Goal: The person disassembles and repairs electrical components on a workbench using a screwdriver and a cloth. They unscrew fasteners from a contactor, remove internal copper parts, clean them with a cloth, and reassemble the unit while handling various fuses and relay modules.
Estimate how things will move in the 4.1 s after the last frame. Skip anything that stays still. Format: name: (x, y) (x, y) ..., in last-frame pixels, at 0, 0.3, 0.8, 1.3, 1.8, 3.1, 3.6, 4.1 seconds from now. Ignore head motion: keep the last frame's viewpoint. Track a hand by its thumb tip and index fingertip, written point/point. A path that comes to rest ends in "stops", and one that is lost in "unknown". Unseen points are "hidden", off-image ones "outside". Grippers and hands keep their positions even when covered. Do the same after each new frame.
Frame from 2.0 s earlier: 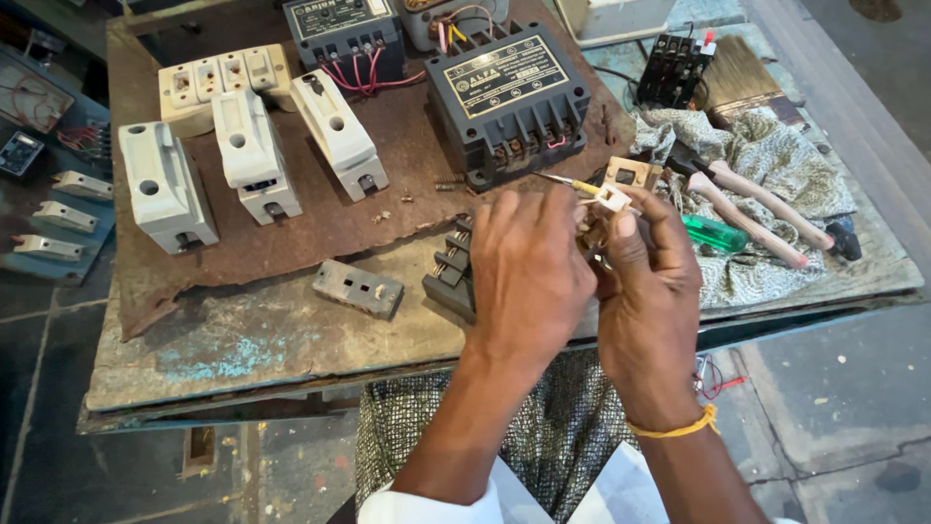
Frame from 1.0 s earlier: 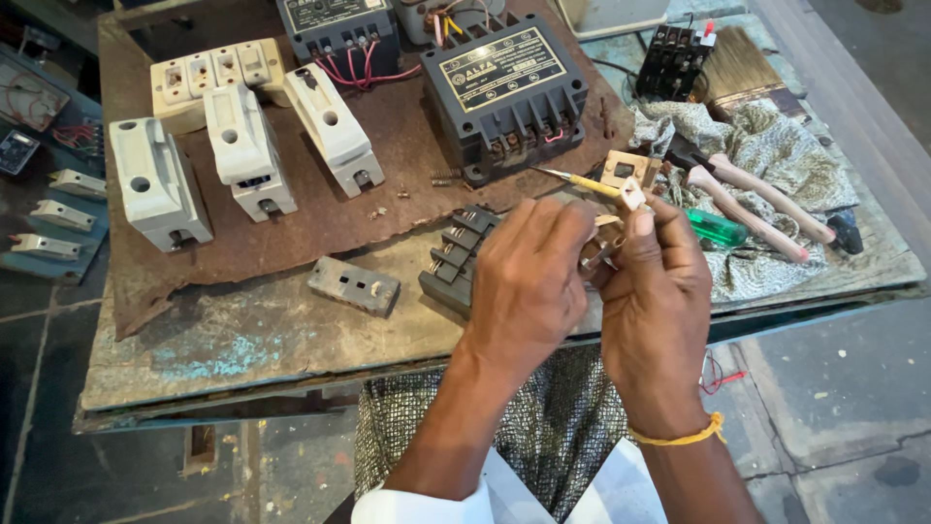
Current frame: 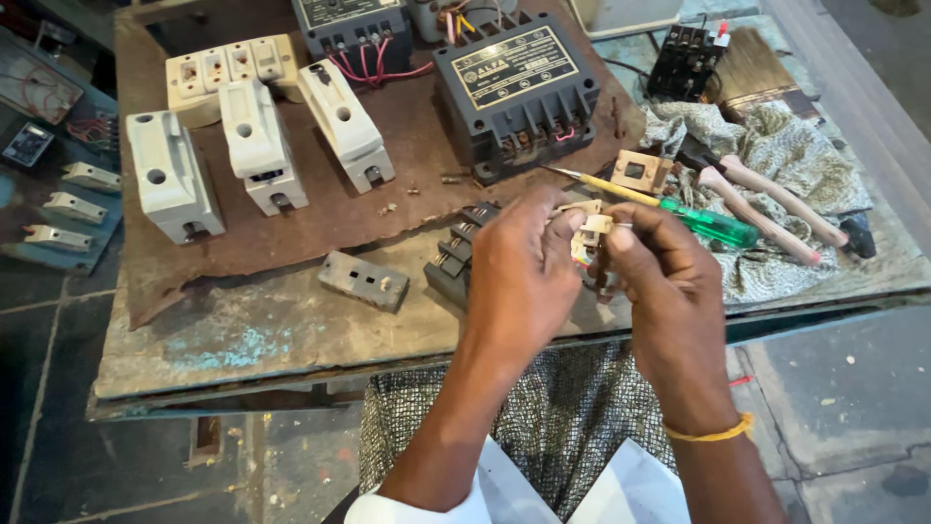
small cream slotted plates: (589, 226) (557, 189) (431, 187) (429, 197) (417, 195) stops
brown contact bar with metal contacts: (605, 269) (618, 254) (597, 264) (596, 263) (603, 268) hidden hidden hidden
black contactor housing: (457, 259) (457, 259) (457, 259) (457, 259) (457, 259) (504, 267) (494, 268) (500, 256)
left hand: (569, 217)/(572, 210) (544, 197)/(545, 179) (418, 176)/(422, 169) (402, 198)/(416, 173) (506, 309)/(485, 198) (489, 247)/(497, 211) (457, 250)/(499, 220) (500, 282)/(501, 217)
right hand: (620, 234)/(612, 219) (649, 220)/(615, 209) (603, 248)/(598, 227) (599, 238)/(588, 219) (630, 242)/(622, 226) (578, 284)/(582, 260) (546, 295)/(566, 252) (557, 288)/(575, 246)

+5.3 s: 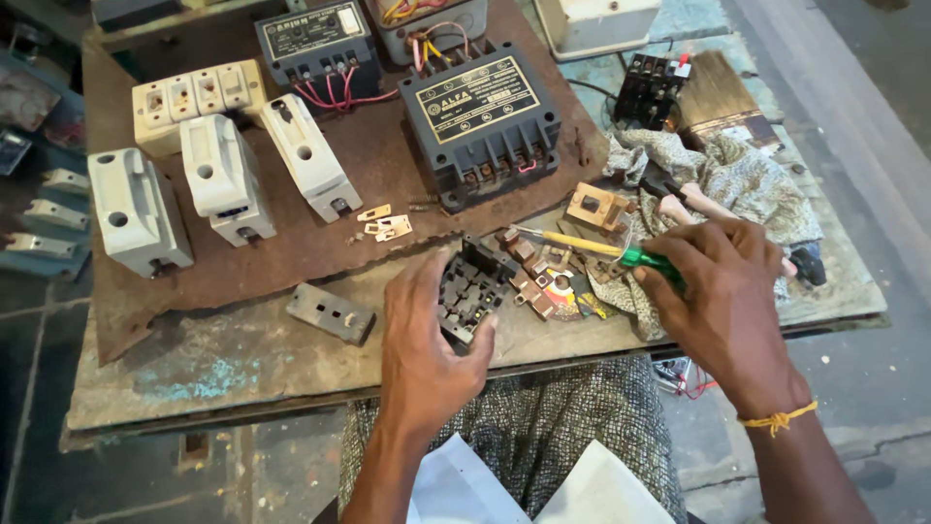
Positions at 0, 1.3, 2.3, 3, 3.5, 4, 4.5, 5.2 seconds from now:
black contactor housing: (471, 291) (454, 283) (467, 268) (465, 277) (458, 285) stops
green-handled screwdriver: (626, 255) (603, 254) (603, 254) (603, 254) (595, 241) (540, 235) (618, 263) (573, 234)
pink-handled pliers: (692, 207) (711, 207) (595, 124) stops
grey patterned cloth: (727, 201) (727, 201) (727, 201) (762, 175) (744, 206) (695, 241) (804, 179) (805, 197)
beige square coil bobbin: (594, 207) (594, 207) (594, 207) (594, 207) (594, 207) (594, 207) (691, 223) (660, 216)
left hand: (491, 319)/(444, 243) (467, 308)/(444, 264) (473, 304)/(452, 265) (471, 305)/(447, 269) (644, 329)/(667, 262) (602, 276)/(621, 236) (611, 282)/(630, 240) (676, 313)/(687, 226)
right hand: (641, 276)/(646, 250) (704, 243)/(747, 196) (676, 156)/(691, 127) outside (839, 147)/(838, 126) (706, 292)/(724, 249) (885, 203)/(875, 174) (880, 180)/(855, 188)

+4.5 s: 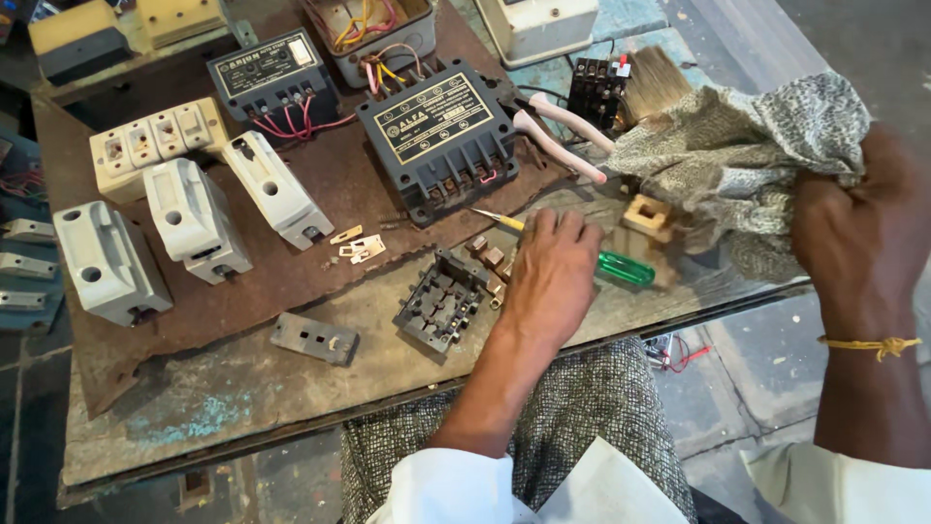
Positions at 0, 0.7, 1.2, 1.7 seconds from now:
green-handled screwdriver: (589, 258) (542, 236) (561, 238) (569, 249)
grey patterned cloth: (742, 163) (748, 177) (793, 150) (714, 192)
beige square coil bobbin: (647, 217) (619, 213) (601, 211) hidden
left hand: (585, 277)/(597, 235) (650, 298)/(647, 214) (591, 280)/(609, 235) (601, 295)/(581, 212)
right hand: (819, 172)/(806, 146) (813, 150)/(793, 159) (851, 103)/(842, 95) (691, 193)/(694, 161)

